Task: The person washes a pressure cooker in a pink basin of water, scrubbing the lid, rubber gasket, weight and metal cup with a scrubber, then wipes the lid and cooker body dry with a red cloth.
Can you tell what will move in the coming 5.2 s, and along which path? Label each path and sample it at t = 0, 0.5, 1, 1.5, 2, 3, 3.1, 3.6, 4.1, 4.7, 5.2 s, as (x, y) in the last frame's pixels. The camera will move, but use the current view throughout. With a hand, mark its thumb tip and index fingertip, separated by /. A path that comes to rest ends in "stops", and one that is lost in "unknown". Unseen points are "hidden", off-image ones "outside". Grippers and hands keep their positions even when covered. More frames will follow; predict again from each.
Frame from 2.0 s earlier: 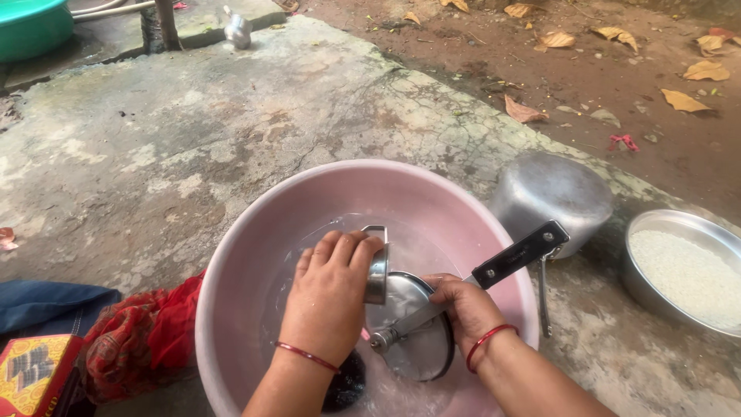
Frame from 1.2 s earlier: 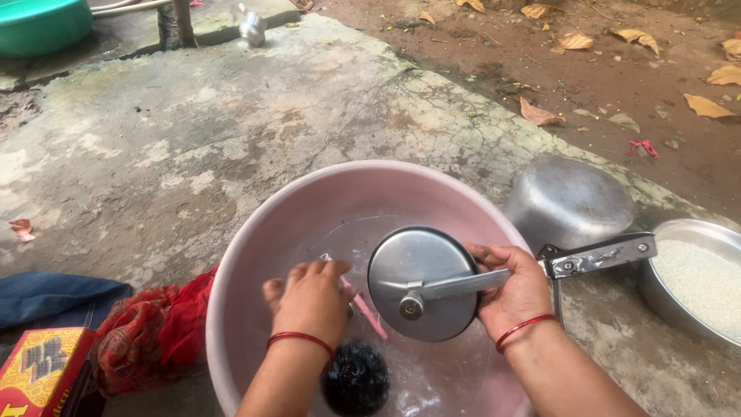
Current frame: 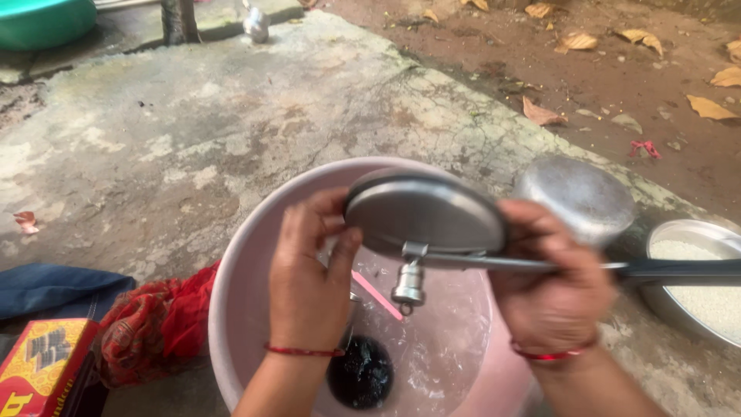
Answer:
pressure cooker lid with black handle: (424, 220) (402, 268) (401, 255) (396, 267) (402, 252) (406, 250) (402, 270) (407, 265) (423, 297) (498, 292) (469, 277)
pink plastic basin: (370, 299) (370, 299) (370, 299) (370, 299) (370, 299) (370, 299) (370, 299) (370, 299) (370, 299) (380, 316) (375, 293)
left hand: (358, 241)/(343, 211) (356, 270)/(340, 256) (355, 263)/(343, 252) (355, 269)/(342, 260) (355, 265)/(344, 253) (359, 263)/(348, 251) (361, 268)/(350, 259) (364, 269)/(354, 260) (379, 272)/(364, 261) (254, 319)/(240, 315) (229, 300)/(230, 282)
right hand: (556, 250)/(511, 222) (481, 256)/(450, 250) (487, 253)/(461, 248) (472, 255)/(444, 256) (485, 256)/(458, 256) (491, 259)/(468, 255) (483, 253)/(459, 257) (491, 256)/(475, 265) (517, 267)/(495, 273) (601, 295)/(572, 291) (562, 261)/(535, 257)

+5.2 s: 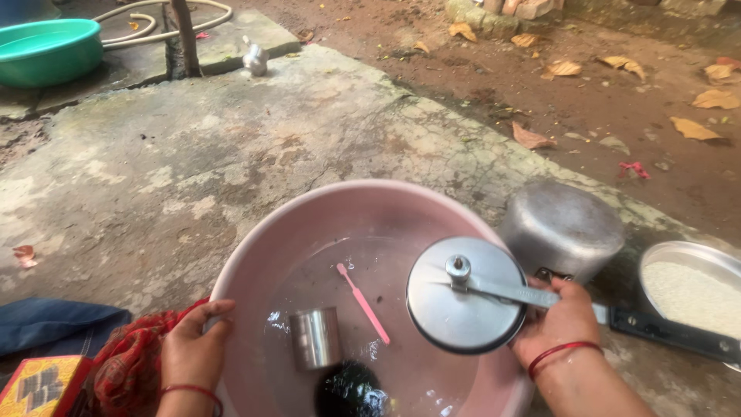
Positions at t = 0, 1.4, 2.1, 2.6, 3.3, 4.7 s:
pressure cooker lid with black handle: (467, 295) (428, 254) outside outside outside outside
pink plastic basin: (373, 313) (345, 272) (353, 258) stops
red patterned cloth: (133, 361) (133, 361) (131, 397) outside hidden outside
left hand: (227, 322)/(228, 304) (209, 262)/(203, 248) (192, 401)/(190, 387) outside outside outside
right hand: (557, 277)/(530, 274) (509, 238)/(488, 232) (360, 365)/(333, 372) (473, 399)/(431, 404) outside outside

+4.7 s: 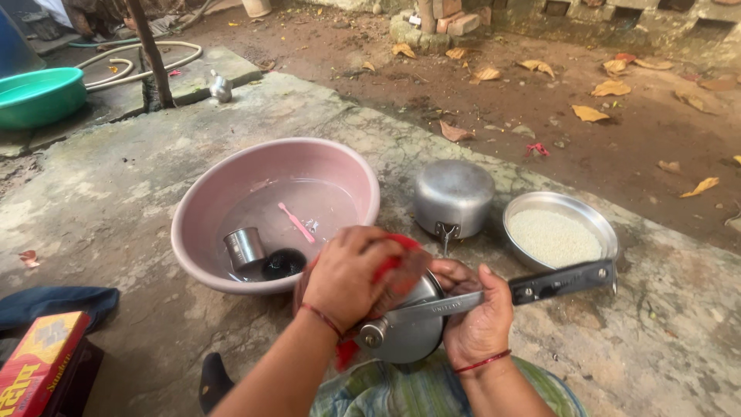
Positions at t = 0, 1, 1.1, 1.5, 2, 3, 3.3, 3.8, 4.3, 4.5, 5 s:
pressure cooker lid with black handle: (405, 319) (406, 313) (409, 313) (409, 309) (407, 306) (415, 290) (415, 273) (408, 274) (387, 282) (388, 272) (382, 278)
red patterned cloth: (376, 278) (381, 360) (383, 366) (378, 362) (378, 326) (373, 307) (393, 309) (386, 316) (367, 326) (422, 279) (406, 319)
left hand: (394, 277)/(399, 256) (390, 301)/(375, 305) (389, 300)/(374, 306) (386, 304)/(370, 307) (380, 313)/(383, 295) (398, 321)/(370, 294) (417, 350)/(425, 324) (416, 349)/(420, 323) (422, 321)/(429, 296) (421, 299)/(438, 274) (399, 325)/(411, 293)
right hand: (489, 271)/(439, 269) (483, 291)/(447, 282) (484, 292)/(447, 284) (479, 285)/(451, 288) (480, 282)/(456, 286) (495, 295)/(475, 292) (490, 299)/(469, 294) (492, 293)/(464, 291) (451, 284)/(423, 274) (448, 288)/(413, 272) (458, 293)/(409, 279)

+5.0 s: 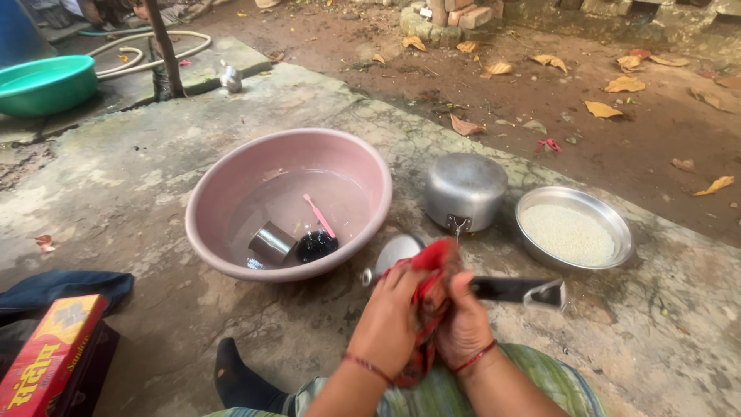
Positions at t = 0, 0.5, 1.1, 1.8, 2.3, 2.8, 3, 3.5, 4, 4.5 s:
pressure cooker lid with black handle: (399, 255) (397, 265) (390, 307) (405, 321) (412, 308) (418, 325) (391, 301) (398, 319) (388, 298) (404, 324)
red patterned cloth: (426, 292) (367, 335) (322, 319) (385, 268) (375, 282) (389, 301) (383, 311) (382, 310) (376, 318) (383, 314)
left hand: (417, 299)/(430, 268) (346, 305)/(336, 288) (317, 298)/(312, 271) (370, 305)/(385, 283) (380, 323)/(370, 294) (389, 279)/(375, 260) (416, 323)/(405, 281) (393, 309)/(409, 290) (410, 340)/(427, 319) (377, 338)/(367, 289)
right hand: (476, 270)/(425, 257) (526, 254)/(463, 263) (426, 301)/(432, 270) (429, 301)/(425, 261) (436, 298)/(438, 262) (427, 276)/(433, 274) (430, 276)/(435, 274) (428, 281)/(433, 277) (424, 278)/(431, 279) (414, 290)/(431, 280)

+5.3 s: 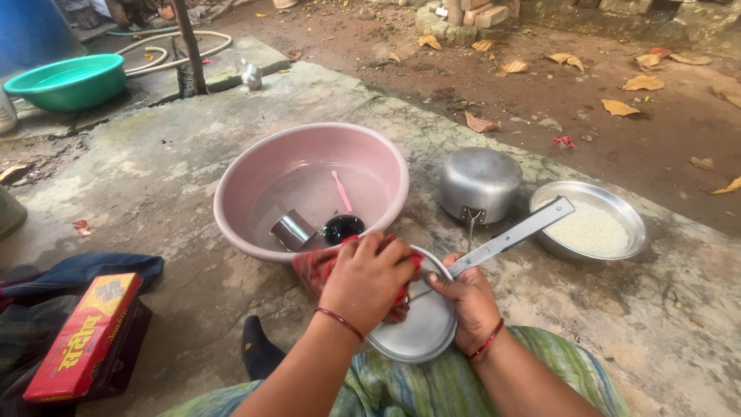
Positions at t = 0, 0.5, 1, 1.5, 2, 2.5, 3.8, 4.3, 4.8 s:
pressure cooker lid with black handle: (415, 313) (413, 288) (477, 235) (469, 237) (461, 239) (454, 241) (429, 322) (422, 317) (420, 322)
red patterned cloth: (347, 273) (405, 333) (409, 266) (455, 253) (484, 246) (397, 275) (387, 263) (385, 296) (378, 282)
left hand: (395, 282)/(403, 272) (410, 348)/(419, 323) (449, 292)/(422, 239) (462, 253)/(444, 212) (462, 249)/(455, 206) (362, 263)/(355, 226) (364, 272)/(366, 241) (360, 286)/(358, 254) (369, 294)/(369, 266)
right hand: (434, 280)/(446, 265) (443, 291)/(454, 262) (420, 285)/(425, 251) (392, 302)/(401, 263) (387, 303)/(393, 267) (397, 297)/(393, 269) (422, 286)/(425, 265) (410, 300)/(418, 280) (414, 298)/(414, 276)

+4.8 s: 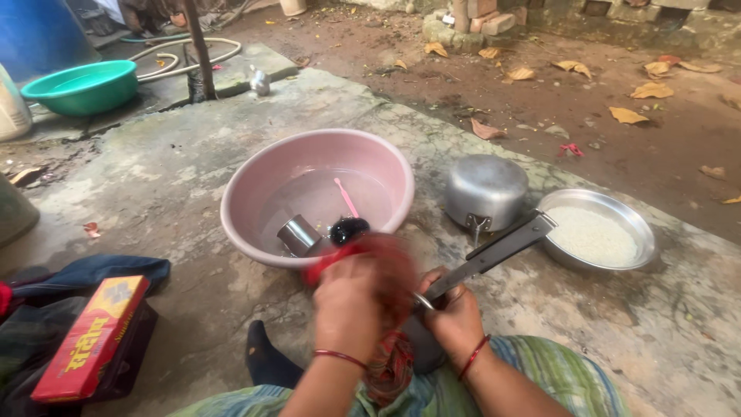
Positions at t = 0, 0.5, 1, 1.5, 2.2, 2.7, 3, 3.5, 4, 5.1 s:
pressure cooker lid with black handle: (421, 330) (405, 324) (413, 301) (425, 316) (422, 311) (419, 299) (439, 318) (412, 304) (444, 287) (535, 253)
red patterned cloth: (380, 290) (371, 339) (365, 306) (391, 272) (405, 304) (384, 321) (399, 264) (353, 329) (301, 321) (393, 237)
left hand: (370, 302)/(370, 274) (356, 307)/(345, 282) (345, 280)/(347, 271) (397, 291)/(391, 275) (399, 334)/(404, 307) (365, 283)/(381, 280) (404, 295)/(402, 259) (331, 319)/(327, 288) (256, 296)/(241, 264) (340, 187)/(329, 141)
right hand: (415, 306)/(415, 284) (416, 320)/(416, 294) (463, 277)/(437, 278) (468, 274)/(446, 264) (458, 283)/(441, 270) (468, 278)/(448, 262) (461, 280)/(438, 266) (483, 277)/(453, 267) (542, 279)/(500, 258) (659, 237)/(595, 217)

